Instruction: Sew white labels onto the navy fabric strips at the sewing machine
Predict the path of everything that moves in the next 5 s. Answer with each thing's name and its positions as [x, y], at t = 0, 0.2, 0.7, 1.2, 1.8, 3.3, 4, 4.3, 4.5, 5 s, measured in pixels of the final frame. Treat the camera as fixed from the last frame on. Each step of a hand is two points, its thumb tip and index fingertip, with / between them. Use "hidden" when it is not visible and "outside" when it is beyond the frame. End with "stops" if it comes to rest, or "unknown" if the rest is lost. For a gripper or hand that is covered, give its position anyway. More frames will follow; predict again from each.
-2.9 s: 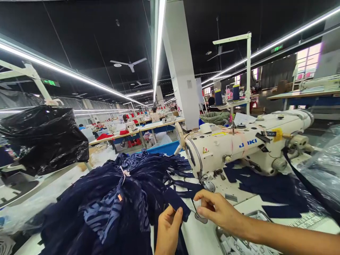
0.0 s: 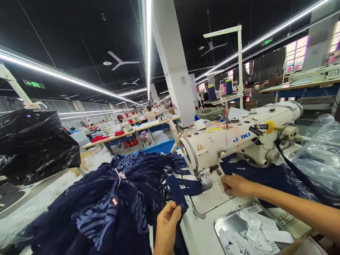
navy fabric strip: [177, 193] [178, 194] [180, 194] [184, 196] [174, 195] [178, 196] stops
left hand: [180, 207]/[179, 210] [181, 207]/[180, 211] [184, 209]/[182, 215] [187, 212]/[184, 222] [178, 207]/[176, 211] [180, 208]/[179, 214] [181, 208]/[178, 215] [183, 209]/[178, 217] [185, 211]/[181, 221] [180, 208]/[178, 216]
right hand: [231, 192]/[228, 192] [221, 192]/[223, 192] [191, 202]/[197, 203] [195, 207]/[199, 208] [230, 189]/[230, 190] [193, 202]/[192, 207] [193, 202]/[192, 210] [191, 200]/[191, 210] [192, 205]/[192, 215] [193, 201]/[193, 209]

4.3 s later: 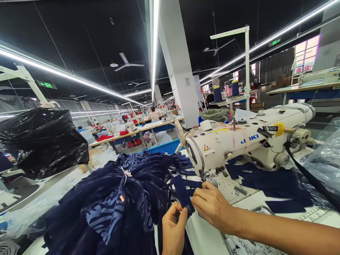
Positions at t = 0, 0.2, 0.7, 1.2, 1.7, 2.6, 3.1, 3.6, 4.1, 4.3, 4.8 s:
navy fabric strip: [183, 195] [185, 194] [183, 194] [181, 197] [205, 232] [211, 221] [203, 222] [201, 224] [201, 222] [199, 225] [199, 211]
white printed label: hidden hidden hidden hidden [189, 210] [207, 224] [203, 223] hidden hidden hidden [195, 218]
left hand: [188, 208]/[184, 215] [190, 209]/[187, 220] [186, 207]/[183, 214] [189, 209]/[187, 207] [189, 227]/[196, 223] [205, 221]/[207, 223] [201, 221]/[203, 225] [196, 217]/[197, 225] [196, 216]/[197, 223] [196, 218]/[198, 224] [194, 216]/[196, 219]
right hand: [197, 199]/[196, 209] [198, 204]/[198, 213] [199, 200]/[199, 208] [198, 203]/[197, 210] [208, 208]/[210, 216] [215, 217]/[212, 222] [205, 211]/[204, 219] [207, 216]/[207, 223] [203, 210]/[202, 218] [202, 214]/[203, 221] [212, 197]/[211, 205]

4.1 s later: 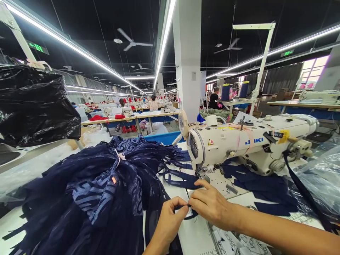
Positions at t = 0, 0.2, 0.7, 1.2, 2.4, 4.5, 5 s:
navy fabric strip: [192, 213] [189, 216] [192, 203] [199, 204] [200, 203] [202, 180] [202, 181]
left hand: [188, 207]/[187, 213] [188, 209]/[189, 214] [186, 206]/[188, 210] [187, 208]/[189, 211] [187, 209]/[187, 211] [185, 164]/[189, 165] [176, 171]/[179, 171]
right hand: [196, 202]/[193, 210] [194, 206]/[193, 213] [206, 191]/[205, 199] [203, 199]/[202, 197] [205, 197]/[207, 198] [206, 176]/[203, 177] [212, 175]/[202, 178]

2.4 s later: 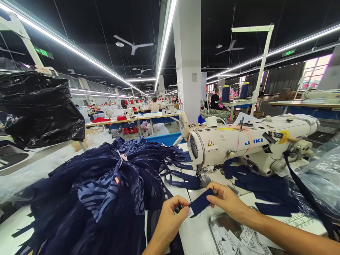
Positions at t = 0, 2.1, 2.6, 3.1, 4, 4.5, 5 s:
navy fabric strip: [201, 203] [203, 181] stops
left hand: [188, 208]/[188, 210] [186, 165]/[191, 166] [178, 172]/[180, 172] [190, 169]/[193, 169] [193, 186]/[197, 179] [191, 188]/[198, 179] [191, 188]/[197, 179]
right hand: [205, 196]/[207, 198] [207, 176]/[204, 177] [213, 176]/[203, 179] [218, 184]/[208, 180] [215, 182]/[206, 179] stops

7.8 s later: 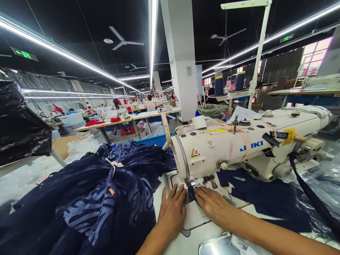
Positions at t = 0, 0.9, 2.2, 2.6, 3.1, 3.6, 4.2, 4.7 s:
navy fabric strip: [191, 193] [192, 193] hidden [179, 180] stops
navy fabric strip: hidden hidden hidden hidden [170, 246] [178, 241] [196, 212] [193, 216]
left hand: [178, 205]/[188, 191] [181, 204]/[185, 192] [177, 202]/[185, 196] [164, 226]/[173, 216] [162, 248]/[173, 240] [174, 241]/[177, 246] [202, 213]/[197, 222] [203, 218]/[196, 221]
right hand: [205, 203]/[195, 196] [203, 190]/[196, 187] unknown

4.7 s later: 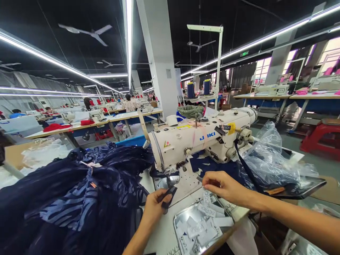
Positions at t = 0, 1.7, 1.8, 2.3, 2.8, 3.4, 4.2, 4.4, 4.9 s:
navy fabric strip: [168, 196] [162, 201] [162, 182] [172, 193] [172, 194] [173, 192] [174, 192] [175, 190] [170, 184]
white printed label: [207, 196] [188, 163] [187, 162] hidden hidden hidden hidden hidden hidden
left hand: [175, 195]/[171, 200] [166, 197]/[163, 205] [162, 190]/[165, 196] [170, 194]/[170, 198] [169, 196]/[169, 201] [168, 195]/[171, 193] [169, 194]/[172, 194] [168, 194]/[170, 199] [170, 198]/[175, 200]
right hand: [203, 187]/[205, 192] [187, 168]/[190, 166] [189, 164]/[192, 160] [187, 180]/[189, 184] [179, 190]/[179, 186] [176, 186]/[177, 190] [176, 189]/[173, 193] [180, 195]/[175, 198] [180, 186]/[173, 189]

